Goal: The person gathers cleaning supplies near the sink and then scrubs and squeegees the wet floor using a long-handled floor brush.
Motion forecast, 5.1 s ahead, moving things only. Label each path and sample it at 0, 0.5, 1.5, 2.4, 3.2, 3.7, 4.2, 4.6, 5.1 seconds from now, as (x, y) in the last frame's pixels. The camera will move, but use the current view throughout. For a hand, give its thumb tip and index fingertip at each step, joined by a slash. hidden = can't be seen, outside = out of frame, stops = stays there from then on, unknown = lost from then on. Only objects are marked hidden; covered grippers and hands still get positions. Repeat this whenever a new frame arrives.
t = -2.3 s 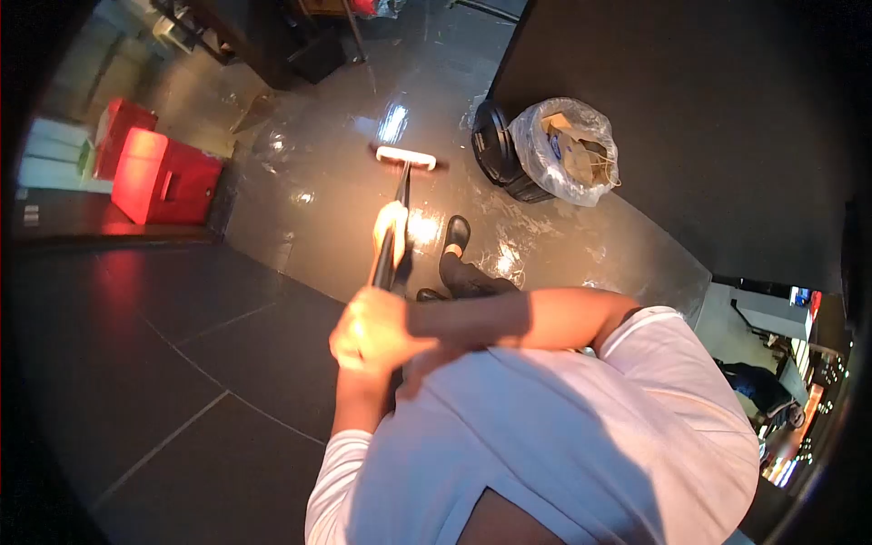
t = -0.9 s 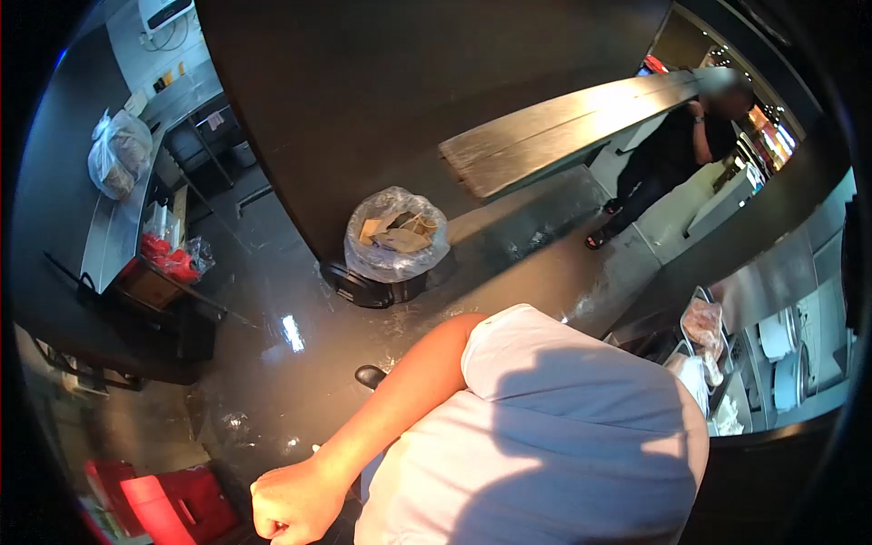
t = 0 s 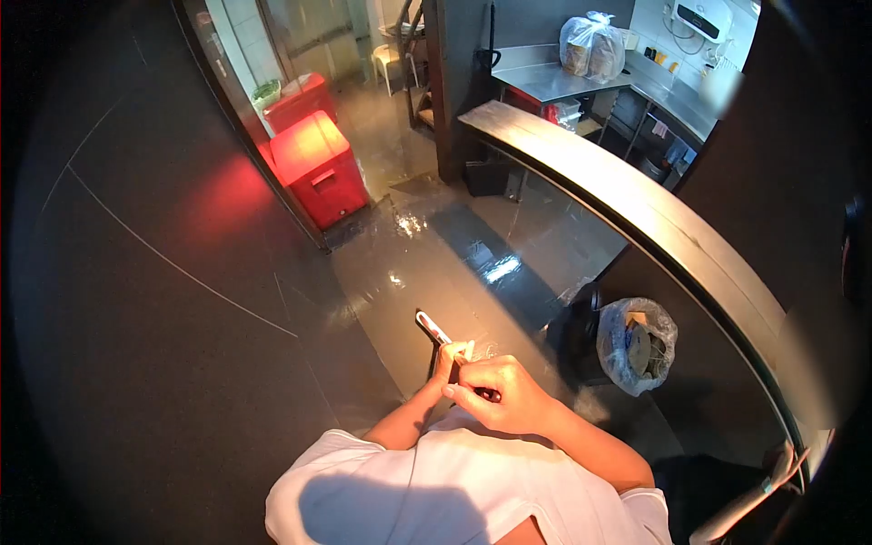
long-handled floor brush with white head: (455, 356) (463, 373) (451, 357) (464, 349) (486, 330) (518, 376) (534, 339) (576, 335) (534, 320)
left hand: (472, 350)/(464, 363) (471, 355)/(464, 368) (458, 344)/(453, 356) (467, 349)/(465, 353) (488, 333)/(482, 341) (518, 373)/(515, 373) (536, 332)/(535, 329) (560, 338)/(559, 332) (529, 321)/(527, 315)
right hand: (450, 393)/(483, 402) (454, 419)/(489, 425) (602, 516)/(634, 499) unknown

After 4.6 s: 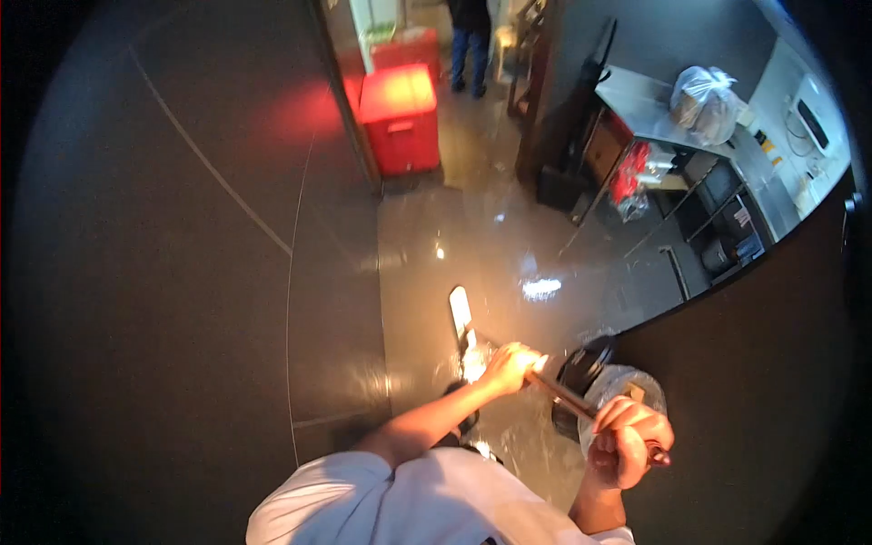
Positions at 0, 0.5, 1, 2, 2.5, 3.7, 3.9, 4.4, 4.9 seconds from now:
long-handled floor brush with white head: (537, 377) (513, 342) (494, 227) (435, 132) (409, 167) (536, 278) (552, 292) (521, 342) (560, 322)
left hand: (533, 373)/(534, 367) (518, 342)/(518, 335) (522, 257)/(519, 260) (464, 165)/(472, 158) (422, 180)/(416, 187) (532, 307)/(537, 299) (563, 307)/(557, 306) (507, 368)/(504, 368) (571, 336)/(565, 335)
right hand: (616, 429)/(621, 443) (527, 334)/(535, 360) (565, 171)/(574, 194) (442, 69)/(443, 79) (411, 142)/(425, 150) (594, 236)/(595, 255) (539, 275)/(543, 286) (638, 309)/(641, 310) (561, 317)/(571, 334)

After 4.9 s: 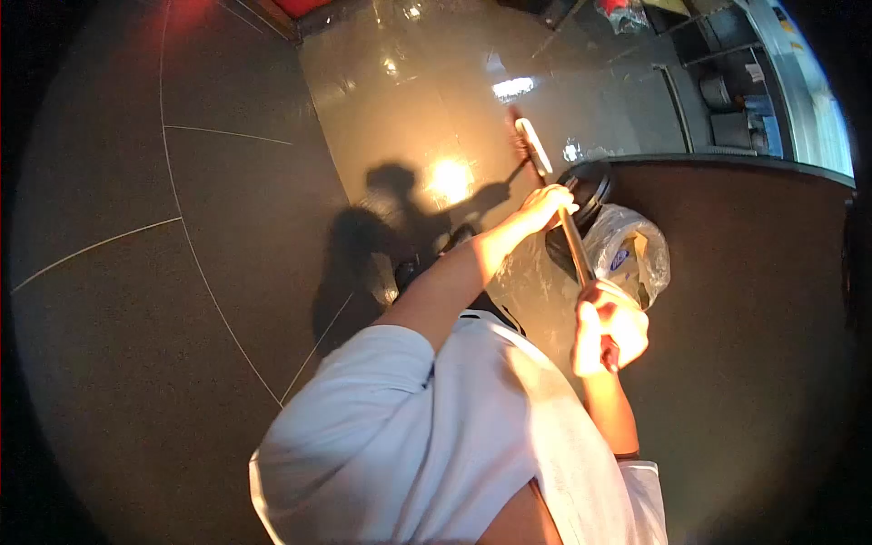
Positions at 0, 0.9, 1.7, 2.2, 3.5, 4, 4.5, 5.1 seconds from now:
long-handled floor brush with white head: (567, 225) (458, 126) (428, 72) (420, 22) outside outside outside outside
left hand: (574, 210)/(566, 208) (499, 143)/(495, 137) (466, 104)/(462, 102) (414, 67)/(422, 62) outside outside outside outside
right hand: (583, 302)/(594, 329) (396, 112)/(401, 156) (419, 8)/(431, 40) outside outside outside outside outside

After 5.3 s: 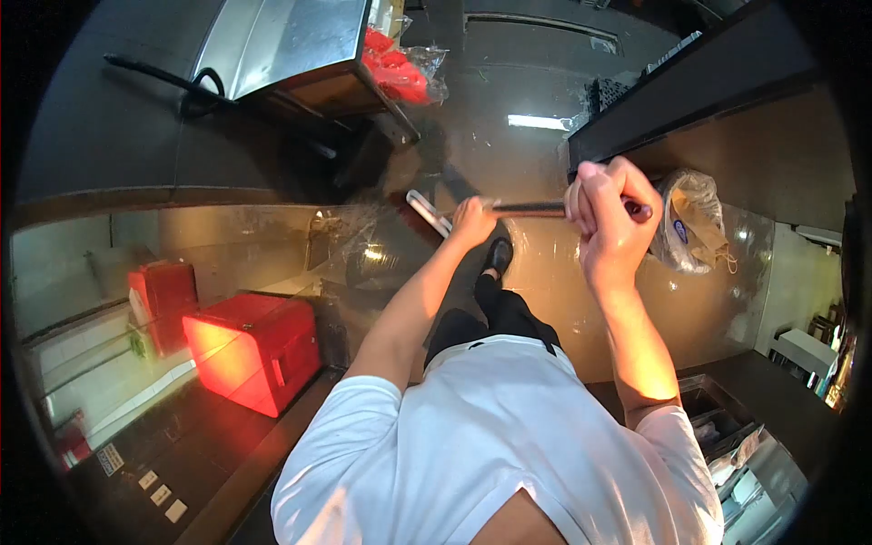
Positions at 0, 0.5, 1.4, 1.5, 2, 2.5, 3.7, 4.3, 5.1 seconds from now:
long-handled floor brush with white head: (507, 210) (564, 109) (519, 35) (540, 45) (492, 391) (461, 319) (562, 133) (552, 126) (609, 37)
left hand: (495, 208)/(487, 208) (552, 126)/(532, 121) (535, 61)/(525, 62) (548, 81)/(542, 78) (482, 400)/(484, 381) (461, 287)/(472, 294) (551, 156)/(561, 155) (560, 158)/(551, 157) (608, 69)/(598, 67)
right hand: (585, 166)/(604, 214) (678, 112)/(717, 161) (502, 35)/(527, 45) (557, 57)/(578, 80) outside (442, 451)/(422, 452) (616, 148)/(592, 176) (604, 129)/(581, 155) (661, 21)/(654, 31)

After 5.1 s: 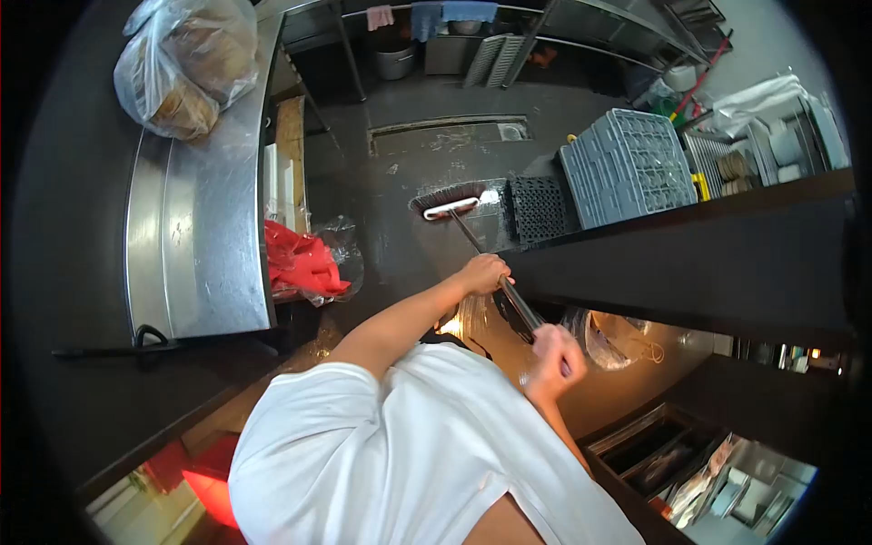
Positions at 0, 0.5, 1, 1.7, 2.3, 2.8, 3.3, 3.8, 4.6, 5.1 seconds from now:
long-handled floor brush with white head: (507, 286) (486, 240) (428, 163) (493, 43) (558, 34) (591, 57) (595, 29) outside (676, 30) (710, 53)
left hand: (510, 279)/(500, 277) (504, 223)/(475, 231) (431, 175)/(424, 190) (509, 78)/(493, 86) (558, 64)/(546, 72) (581, 83)/(571, 89) (592, 72)/(586, 72) (473, 28)/(471, 31) (433, 63)/(432, 67) (483, 44)/(482, 46)
right hand: (555, 340)/(543, 354) (639, 360)/(651, 354) (474, 94)/(496, 112) outside outside/(621, 7) (622, 17)/(639, 31) outside outside (760, 29)/(757, 36) (764, 54)/(760, 58)

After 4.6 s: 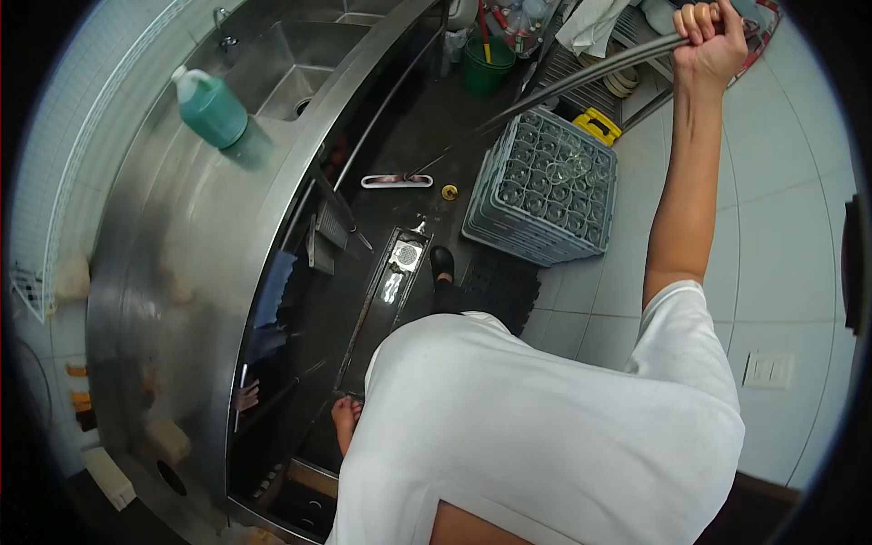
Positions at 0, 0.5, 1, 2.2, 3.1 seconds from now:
long-handled floor brush with white head: (545, 94) (564, 26) (607, 61) hidden hidden
left hand: (348, 394)/(351, 396) (361, 356)/(363, 358) (365, 346)/(367, 349) (433, 421)/(423, 416) (474, 454)/(470, 444)
right hand: (726, 12)/(721, 31) outside outside/(649, 11) (528, 301)/(518, 298) (454, 316)/(449, 320)

